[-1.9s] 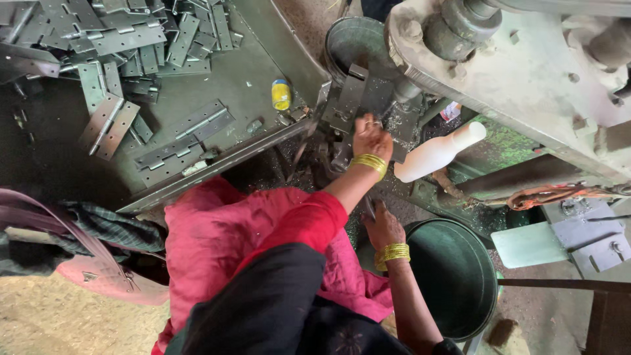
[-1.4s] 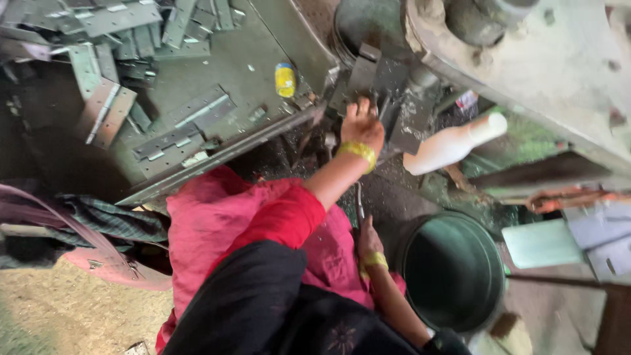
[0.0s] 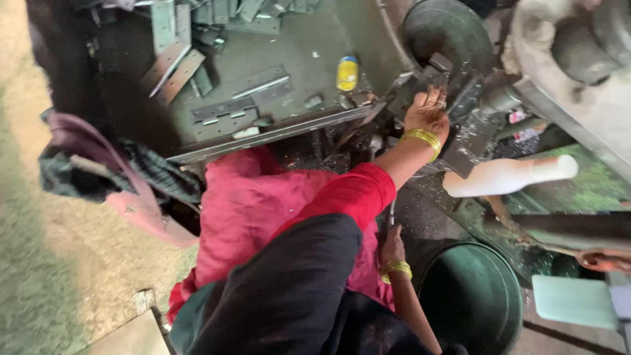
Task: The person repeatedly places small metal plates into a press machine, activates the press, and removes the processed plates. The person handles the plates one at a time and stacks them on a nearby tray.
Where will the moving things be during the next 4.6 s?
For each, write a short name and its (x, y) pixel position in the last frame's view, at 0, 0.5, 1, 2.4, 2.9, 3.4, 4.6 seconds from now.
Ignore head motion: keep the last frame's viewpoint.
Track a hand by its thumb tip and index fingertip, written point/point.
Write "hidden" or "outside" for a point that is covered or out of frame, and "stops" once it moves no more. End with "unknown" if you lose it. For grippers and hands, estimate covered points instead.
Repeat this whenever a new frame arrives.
metal press lever handle: (391, 219) (390, 221) (396, 211) (387, 218) (378, 225) (401, 209) (400, 208)
steel hinge: (261, 86) (239, 105) (399, 144) (436, 115) (433, 102) (436, 125) (449, 124)
left hand: (427, 126)/(430, 117) (250, 121)/(227, 88) (389, 124)/(393, 108) (410, 133)/(416, 117) (420, 120)/(424, 102) (418, 162)/(416, 122) (431, 151)/(433, 140)
right hand: (379, 237)/(390, 234) (388, 236)/(399, 230) (393, 226)/(404, 223) (383, 232)/(392, 229) (379, 232)/(382, 235) (392, 223)/(407, 218) (393, 221)/(407, 217)

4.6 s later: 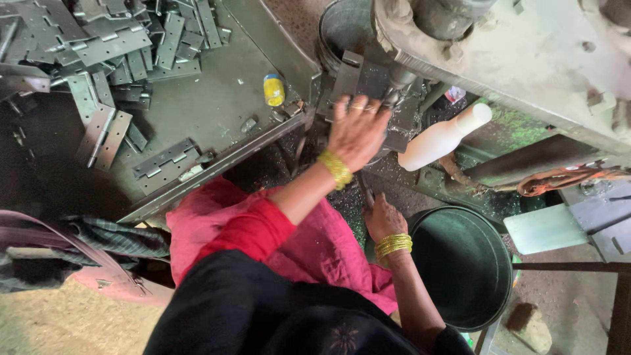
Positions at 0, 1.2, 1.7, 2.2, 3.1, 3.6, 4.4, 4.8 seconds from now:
metal press lever handle: (367, 193) (361, 215) (360, 214) (367, 211) (385, 228) (370, 199) (362, 213) (365, 218)
steel hinge: (104, 137) (104, 137) (104, 137) (104, 137) (334, 179) (366, 117) (374, 98) (375, 102)
left hand: (376, 132)/(375, 121) (365, 130)/(363, 116) (357, 121)/(360, 101) (341, 111)/(341, 99) (329, 162)/(323, 146) (358, 158)/(368, 141) (355, 138)/(357, 124) (363, 132)/(361, 114)
right hand: (364, 207)/(377, 200) (356, 227)/(367, 220) (356, 223)/(370, 218) (362, 226)/(366, 222) (347, 189)/(352, 172) (370, 209)/(382, 190) (357, 235)/(369, 225) (363, 227)/(372, 218)

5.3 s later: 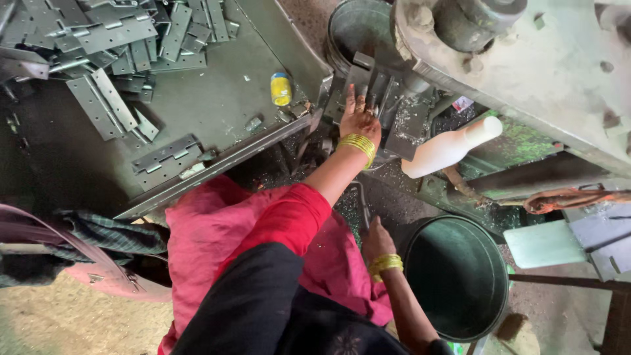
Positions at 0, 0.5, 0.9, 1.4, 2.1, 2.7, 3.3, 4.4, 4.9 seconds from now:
metal press lever handle: (366, 214) (371, 213) (367, 210) (373, 212) (382, 206) (375, 203) (376, 205) (359, 217) (364, 213)
steel hinge: (383, 99) (386, 96) (383, 91) (376, 97) (390, 113) (374, 141) (386, 122) (381, 115) (383, 105)
left hand: (365, 113)/(364, 99) (369, 109)/(366, 100) (370, 106)/(370, 92) (373, 124)/(373, 97) (376, 135)/(378, 123) (360, 136)/(358, 122) (371, 147)/(376, 117) (359, 142)/(360, 126) (367, 128)/(369, 108)
right hand: (366, 227)/(377, 220) (364, 229)/(376, 225) (364, 224)/(375, 219) (368, 220)/(383, 207) (375, 211)/(387, 199) (366, 211)/(379, 197) (371, 212)/(381, 195) (354, 226)/(367, 215) (363, 227)/(376, 218)

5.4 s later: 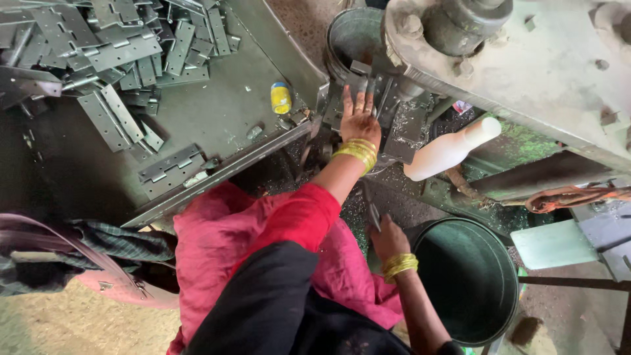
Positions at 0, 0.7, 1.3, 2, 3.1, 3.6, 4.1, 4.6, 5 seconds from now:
metal press lever handle: (374, 214) (389, 217) (386, 205) (383, 200) (370, 218) (370, 228) (379, 201) (378, 204) (375, 222)
steel hinge: (110, 117) (110, 117) (162, 130) (385, 121) (382, 96) (387, 97) (379, 127) (380, 137) (385, 123)
left hand: (367, 127)/(367, 116) (186, 134)/(165, 120) (187, 124)/(183, 119) (367, 157)/(371, 138) (372, 129)/(371, 121) (377, 123)/(377, 108) (370, 161)/(374, 147) (369, 157)/(365, 148) (377, 144)/(373, 140)
right hand: (373, 234)/(381, 227) (391, 219)/(408, 211) (387, 208)/(398, 197) (379, 211)/(393, 197) (370, 231)/(380, 221) (369, 236)/(377, 225) (375, 207)/(387, 196) (370, 215)/(385, 203) (369, 230)/(383, 217)

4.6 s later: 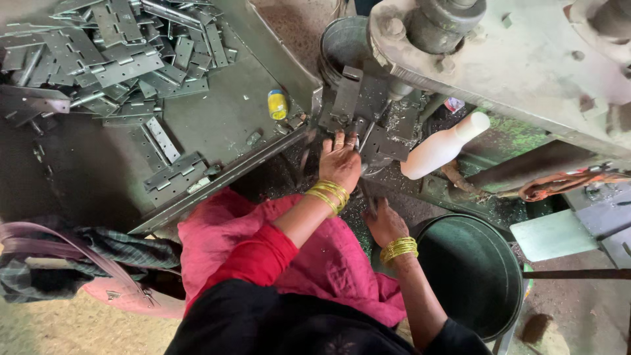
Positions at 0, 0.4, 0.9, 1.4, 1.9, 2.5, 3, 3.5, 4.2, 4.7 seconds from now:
metal press lever handle: (371, 202) (370, 221) (368, 219) (372, 219) (376, 224) (369, 223) (399, 176) (395, 180) (381, 210) (372, 224)
steel hinge: (367, 136) (372, 123) (373, 106) (378, 104) (371, 93) hidden hidden hidden hidden hidden
steel hinge: (156, 143) (156, 143) (156, 143) (156, 143) (156, 143) (149, 145) (331, 185) (372, 113) (375, 105) (376, 105)
left hand: (359, 156)/(355, 148) (366, 144)/(362, 140) (364, 136)/(361, 114) (367, 123)/(367, 103) (369, 117)/(362, 100) (165, 148)/(154, 146) (323, 184)/(326, 175) (368, 164)/(376, 149) (365, 145)/(360, 142) (369, 134)/(372, 113)
right hand: (363, 214)/(378, 201) (365, 228)/(378, 216) (366, 228)/(377, 219) (364, 229)/(375, 221) (371, 235)/(380, 229) (364, 234)/(374, 226) (354, 180)/(353, 169) (395, 190)/(398, 183) (382, 235)/(389, 229) (380, 239)/(386, 235)

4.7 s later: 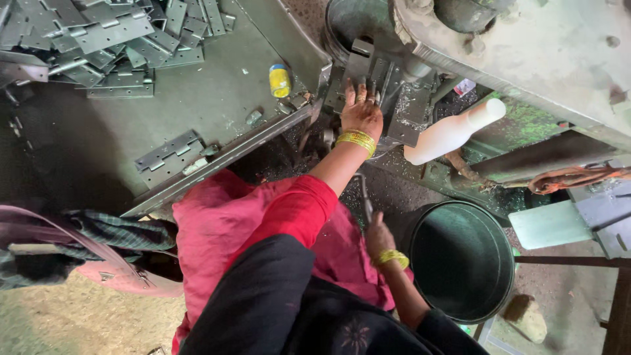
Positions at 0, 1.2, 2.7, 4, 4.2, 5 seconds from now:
metal press lever handle: (368, 207) (394, 170) (372, 197) (361, 207) (379, 190) (385, 190)
steel hinge: (381, 84) (379, 88) (374, 98) (369, 74) hidden hidden
left hand: (371, 114)/(375, 92) (394, 109)/(396, 101) (360, 118)/(362, 95) (346, 78)/(354, 62) (306, 120)/(301, 103) (179, 177)/(153, 139)
right hand: (374, 222)/(381, 218) (383, 181)/(405, 163) (370, 220)/(378, 216) (359, 223)/(371, 217) (378, 204)/(395, 190) (386, 196)/(392, 189)

